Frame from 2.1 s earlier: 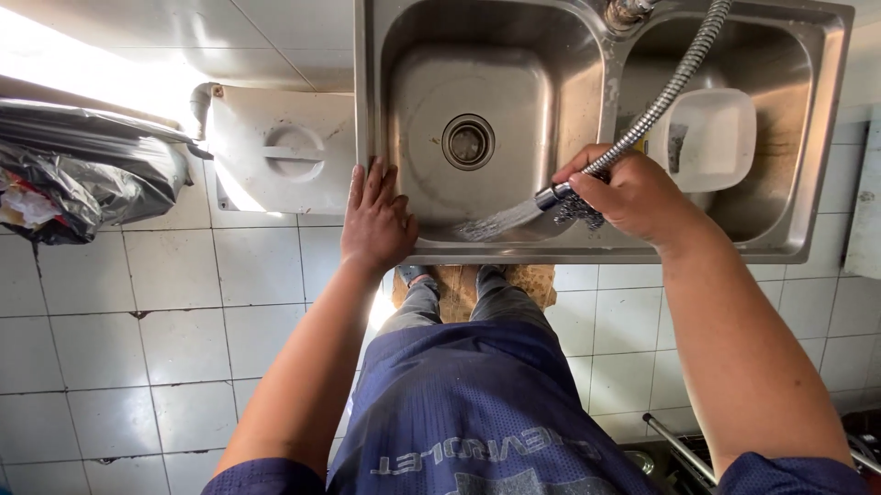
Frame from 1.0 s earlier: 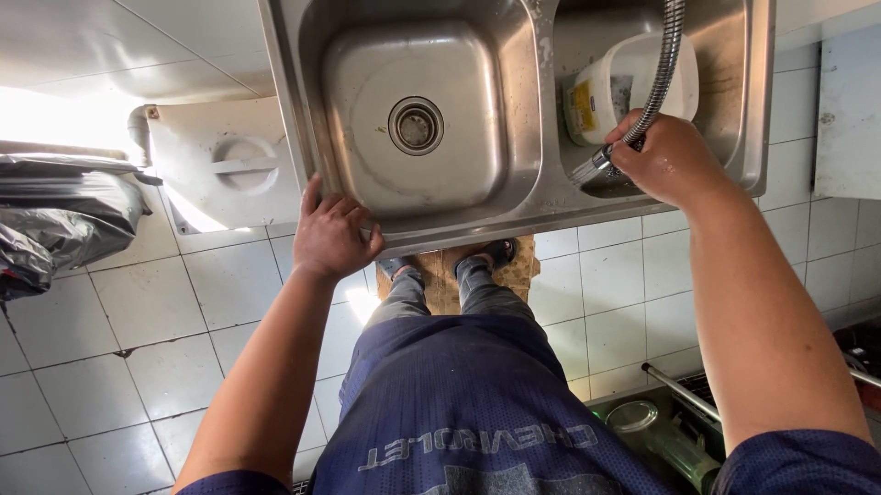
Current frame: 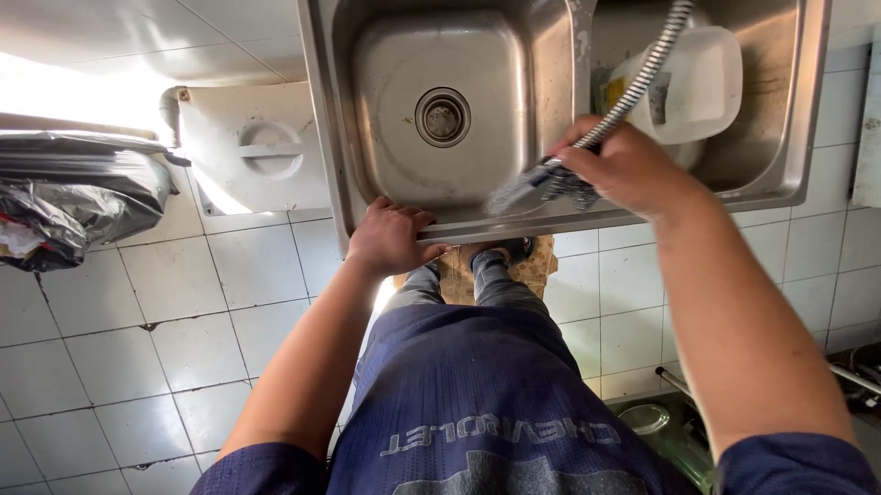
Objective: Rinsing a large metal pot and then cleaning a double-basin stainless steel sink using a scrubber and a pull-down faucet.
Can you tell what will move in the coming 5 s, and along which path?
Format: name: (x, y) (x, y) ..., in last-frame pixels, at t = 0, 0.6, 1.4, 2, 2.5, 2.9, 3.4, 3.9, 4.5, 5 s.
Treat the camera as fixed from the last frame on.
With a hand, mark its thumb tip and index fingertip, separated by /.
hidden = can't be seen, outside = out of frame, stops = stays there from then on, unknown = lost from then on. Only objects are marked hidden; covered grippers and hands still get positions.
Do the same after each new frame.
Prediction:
flexible chrome faucet hose: (652, 65) (740, 43) outside outside stops
steel wool scrubber: (570, 186) (643, 156) (586, 172) (551, 182) (494, 141) (458, 136) (468, 128) (463, 148) (458, 172) (400, 168)
left hand: (450, 249)/(430, 222) (449, 249)/(430, 225) (449, 249)/(426, 226) (448, 253)/(424, 228) (353, 150)/(303, 107) (350, 147)/(305, 113) stops
right hand: (561, 162)/(557, 165) (649, 147)/(642, 138) (610, 47)/(605, 40) (563, 150)/(564, 156) (493, 157)/(504, 129) (456, 165)/(451, 136) (465, 125)/(472, 120) (480, 118)/(485, 115) (457, 176)/(446, 167) (400, 169)/(398, 163)

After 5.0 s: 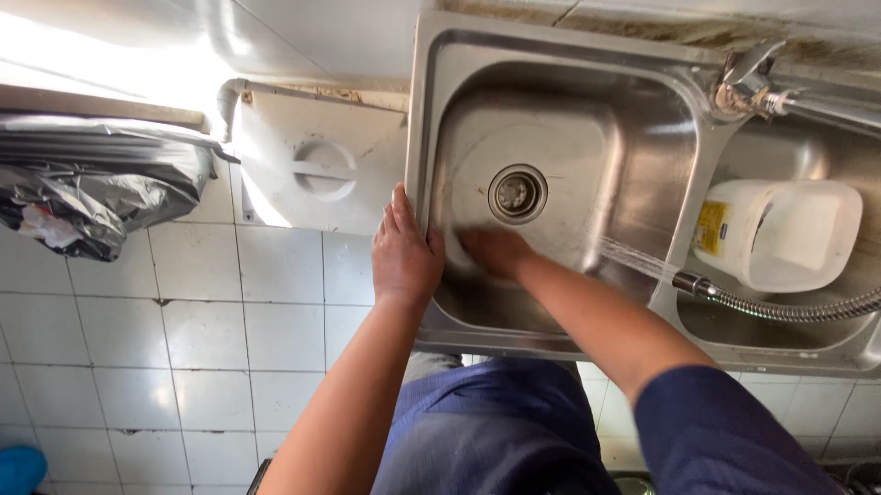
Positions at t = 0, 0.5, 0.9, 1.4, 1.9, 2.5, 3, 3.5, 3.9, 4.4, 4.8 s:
steel wool scrubber: (468, 242) (452, 151) (442, 182) (449, 172) (446, 146) (444, 151) (441, 198) (480, 215) (493, 223) (529, 189) (545, 190)
right hand: (469, 246)/(466, 235) (451, 165)/(453, 155) (447, 188)/(444, 178) (466, 178)/(455, 167) (466, 146)/(459, 138) (465, 157)/(462, 141) (468, 198)/(466, 192) (489, 219)/(485, 212) (498, 230)/(494, 223) (532, 186)/(540, 183) (545, 190)/(552, 192)

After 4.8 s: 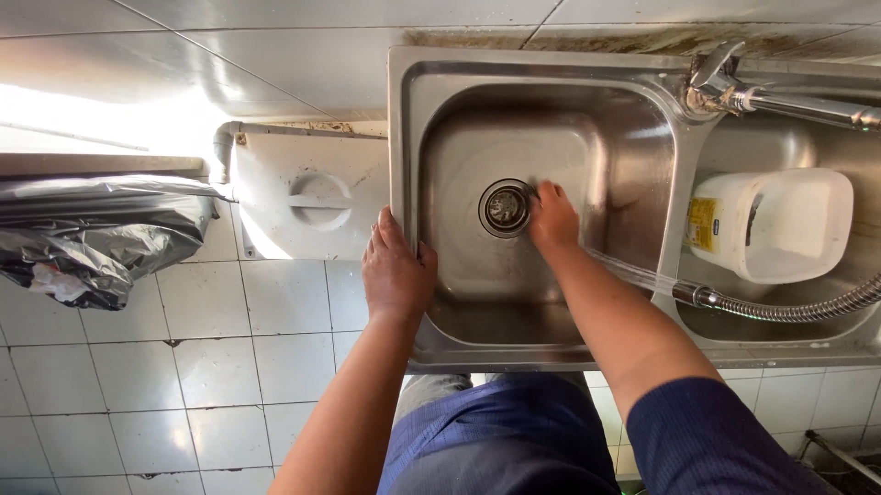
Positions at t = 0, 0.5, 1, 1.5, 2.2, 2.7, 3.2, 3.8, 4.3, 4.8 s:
flexible chrome faucet hose: (864, 293) (864, 293) (864, 293) (864, 293) (864, 293) (864, 293) (864, 293) (864, 293) outside outside
steel wool scrubber: (533, 199) (516, 188) (499, 243) (509, 264) (428, 233) (425, 214) (420, 162) (529, 268) (544, 243) (544, 243)
left hand: (420, 250)/(385, 212) (420, 250)/(384, 211) (422, 248)/(385, 209) (423, 247)/(386, 209) (411, 226)/(389, 204) (411, 225)/(389, 203) (412, 223)/(391, 204) (410, 218)/(382, 201) (431, 230)/(390, 208) (419, 231)/(393, 219)
right hand: (533, 199)/(539, 200) (522, 192)/(527, 191) (505, 238)/(506, 235) (508, 270)/(507, 265) (431, 218)/(430, 231) (426, 202)/(427, 212) (433, 161)/(438, 149) (530, 278)/(534, 260) (648, 303)/(649, 261) (668, 239)/(633, 267)

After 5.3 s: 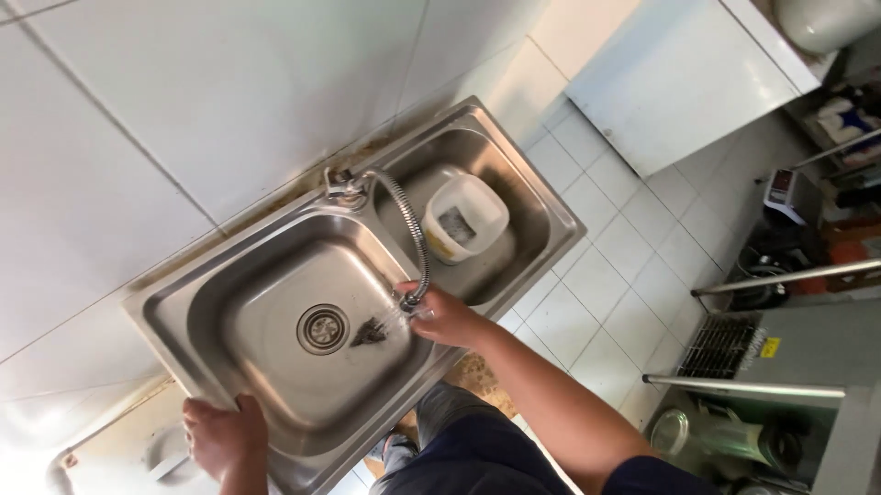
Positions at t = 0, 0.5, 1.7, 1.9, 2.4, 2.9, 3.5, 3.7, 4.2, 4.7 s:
flexible chrome faucet hose: (407, 213) (341, 236) (340, 234) (363, 229) (385, 195) (413, 191) (445, 176) (454, 161) (446, 112) (441, 121)
right hand: (408, 321)/(396, 287) (311, 340)/(302, 335) (342, 339)/(343, 344) (400, 325)/(404, 330) (377, 269)/(371, 270) (436, 277)/(429, 273) (483, 245)/(485, 246) (493, 218)/(491, 220) (497, 122)/(491, 121) (466, 147)/(464, 136)

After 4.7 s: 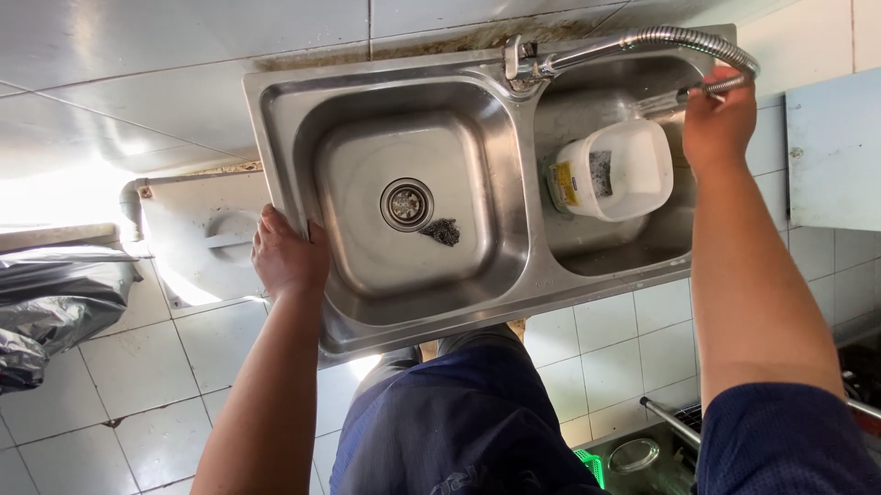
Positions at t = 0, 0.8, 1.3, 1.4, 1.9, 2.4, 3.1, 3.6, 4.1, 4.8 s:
flexible chrome faucet hose: (702, 41) (555, 54) stops
steel wool scrubber: (440, 231) (440, 231) (427, 229) (411, 226) (328, 210) (325, 194) (453, 117) (367, 268) hidden hidden
left hand: (311, 224)/(269, 208) (313, 222)/(272, 205) (313, 227)/(272, 210) (314, 224)/(273, 207) (313, 221)/(274, 207) (313, 220)/(276, 207) (311, 219)/(276, 204) (314, 222)/(274, 204) (309, 222)/(268, 199) (307, 221)/(252, 183)
right hand: (701, 93)/(710, 77) (664, 249)/(690, 242) (432, 220)/(434, 222) (449, 205)/(450, 203) (345, 204)/(339, 198) (345, 180)/(349, 184) (450, 123)/(450, 130) (369, 254)/(368, 258) (426, 234)/(424, 230) (445, 205)/(448, 210)

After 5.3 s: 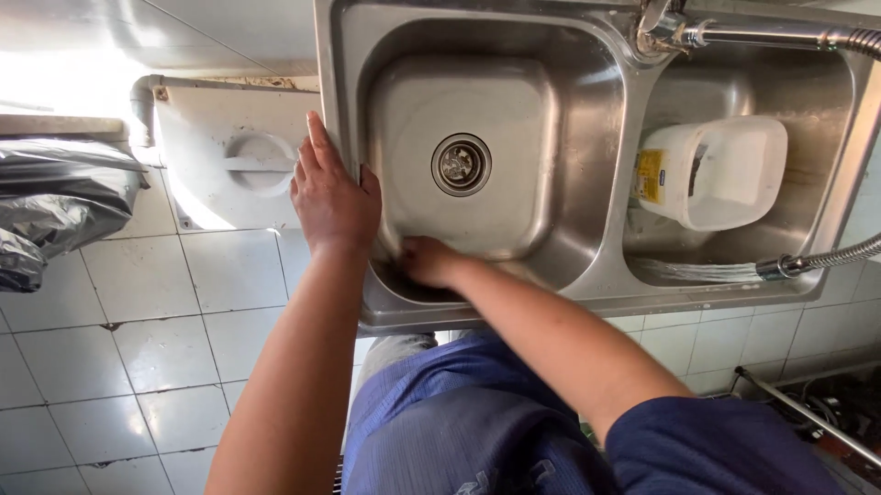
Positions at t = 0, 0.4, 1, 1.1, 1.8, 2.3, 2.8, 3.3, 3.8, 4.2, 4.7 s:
steel wool scrubber: (403, 258) hidden hidden hidden hidden hidden hidden hidden (573, 207) (581, 189) (600, 276)
right hand: (412, 256)/(411, 255) (535, 254)/(537, 260) (543, 220)/(549, 222) (550, 182)/(561, 180) (548, 167)/(552, 171) (549, 134)/(550, 139) (567, 153)/(572, 164) (576, 209)/(581, 211) (586, 200)/(595, 216) (590, 182)/(601, 199) (614, 279)/(615, 278)

